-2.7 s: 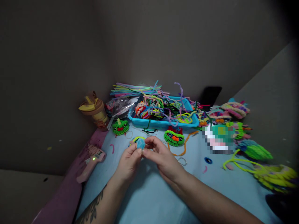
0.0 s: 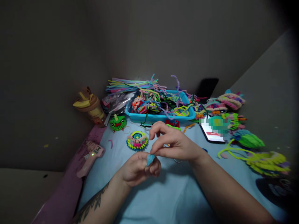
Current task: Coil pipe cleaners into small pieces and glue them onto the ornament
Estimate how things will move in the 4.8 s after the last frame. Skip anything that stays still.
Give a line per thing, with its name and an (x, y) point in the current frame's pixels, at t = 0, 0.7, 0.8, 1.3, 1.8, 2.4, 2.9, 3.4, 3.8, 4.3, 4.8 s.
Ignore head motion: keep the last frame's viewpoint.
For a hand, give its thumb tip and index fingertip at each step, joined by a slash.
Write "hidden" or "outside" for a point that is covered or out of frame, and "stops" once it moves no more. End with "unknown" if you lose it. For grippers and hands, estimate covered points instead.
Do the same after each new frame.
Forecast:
small light blue pipe cleaner coil: (150, 160) (145, 151) (140, 147) (138, 144) (139, 146) (139, 145) (139, 146) (139, 146) (139, 146) (139, 146) (135, 141)
left hand: (150, 163)/(143, 171) (146, 157)/(145, 164) (142, 153)/(143, 161) (137, 148)/(142, 150) (138, 150)/(143, 149) (139, 151)/(144, 151) (139, 151)/(144, 153) (140, 152)/(144, 153) (140, 151)/(144, 154) (140, 152)/(144, 155) (137, 145)/(142, 145)
right hand: (153, 153)/(152, 155) (151, 144)/(145, 142) (152, 143)/(147, 139) (143, 153)/(139, 139) (142, 151)/(139, 142) (142, 151)/(141, 143) (143, 151)/(141, 144) (143, 151)/(142, 144) (142, 151)/(142, 145) (143, 151)/(142, 145) (141, 148)/(144, 144)

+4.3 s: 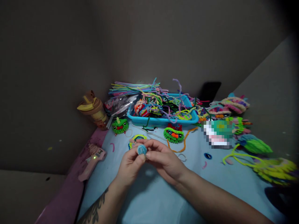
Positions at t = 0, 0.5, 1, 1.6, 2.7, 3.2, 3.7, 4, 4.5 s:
small light blue pipe cleaner coil: (142, 150) (137, 145) (141, 148) (145, 145) (142, 144) (144, 144) stops
left hand: (143, 156)/(146, 159) (139, 149)/(144, 149) (145, 150)/(147, 153) (144, 148)/(144, 144) (141, 144)/(141, 147) (141, 147)/(142, 148) (143, 148)/(145, 149) stops
right hand: (146, 155)/(145, 149) (144, 152)/(147, 148) (147, 149)/(145, 151) (150, 144)/(150, 149) (147, 144)/(143, 144) (149, 145)/(145, 146) (151, 143)/(146, 145) (146, 141)/(147, 142) (148, 142)/(147, 146)

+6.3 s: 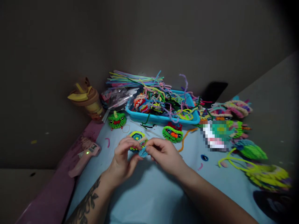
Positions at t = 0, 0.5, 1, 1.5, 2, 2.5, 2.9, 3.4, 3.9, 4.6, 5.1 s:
small light blue pipe cleaner coil: (143, 152) (143, 153) (145, 148) (153, 139) (152, 142) (153, 146) (153, 147) (152, 148) (148, 148) (144, 151) (145, 150)
left hand: (138, 155)/(133, 145) (139, 155)/(134, 144) (140, 157)/(133, 147) (113, 151)/(118, 146) (120, 172)/(127, 167) (107, 163)/(111, 152) (116, 168)/(114, 150) (121, 167)/(108, 148) (128, 162)/(126, 159) (142, 155)/(143, 161) (144, 154)/(145, 159)
right hand: (145, 148)/(145, 153) (146, 147)/(145, 153) (149, 143)/(147, 147) (158, 136)/(156, 139) (157, 138)/(155, 142) (158, 143)/(156, 147) (158, 144)/(156, 146) (156, 144)/(154, 146) (153, 145)/(151, 147) (148, 148)/(146, 153) (151, 147)/(150, 153)

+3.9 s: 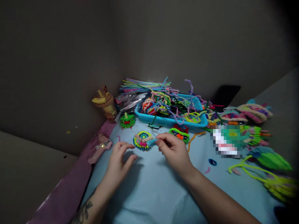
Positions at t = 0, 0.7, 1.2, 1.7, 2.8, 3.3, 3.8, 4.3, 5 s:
small light blue pipe cleaner coil: (152, 142) (148, 145) (150, 145) (148, 142) (148, 145) (146, 144) (143, 145) stops
left hand: (135, 154)/(134, 151) (147, 149)/(147, 154) (149, 148)/(149, 153) (146, 147)/(143, 141) (119, 154)/(117, 158) (144, 151)/(145, 149) (141, 148)/(143, 150) stops
right hand: (156, 140)/(154, 142) (152, 143)/(150, 147) (156, 143)/(154, 148) (153, 140)/(152, 143) (151, 141)/(150, 143) (149, 142)/(147, 140) (147, 146)/(144, 145) (147, 147)/(145, 145) (148, 146)/(145, 148)

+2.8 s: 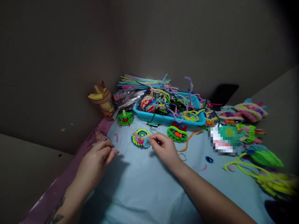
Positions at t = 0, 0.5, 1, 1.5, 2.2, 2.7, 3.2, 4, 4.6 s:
left hand: (117, 152)/(115, 156) (143, 149)/(143, 148) (140, 146)/(141, 148) (139, 147)/(141, 149) (139, 147)/(141, 149) (139, 147)/(141, 150) (113, 135)/(126, 140) (126, 147)/(122, 138) (121, 157)/(120, 136)
right hand: (150, 139)/(148, 142) (148, 141)/(145, 138) (146, 144)/(143, 143) (146, 145)/(144, 143) (147, 144)/(143, 147) (148, 147)/(142, 148) (152, 138)/(151, 138) stops

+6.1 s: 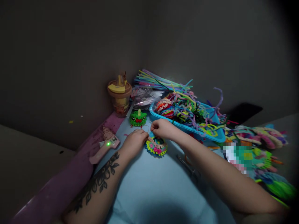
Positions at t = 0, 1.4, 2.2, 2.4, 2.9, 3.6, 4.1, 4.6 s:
small light blue pipe cleaner coil: (151, 134) (152, 137) (152, 138) (152, 138) (152, 138) (154, 139) (155, 137) (152, 141)
left hand: (147, 138)/(148, 140) (150, 155)/(150, 143) (152, 151)/(150, 146) (152, 151)/(151, 146) (153, 151)/(151, 147) (154, 152)/(153, 145) (147, 141)/(153, 138) (154, 136)/(155, 139)
right hand: (156, 132)/(151, 133) (154, 136)/(150, 134) (152, 134)/(148, 135) (152, 133)/(148, 135) (154, 133)/(149, 134) (156, 133)/(152, 135) (174, 150)/(168, 143) (163, 162)/(159, 151)

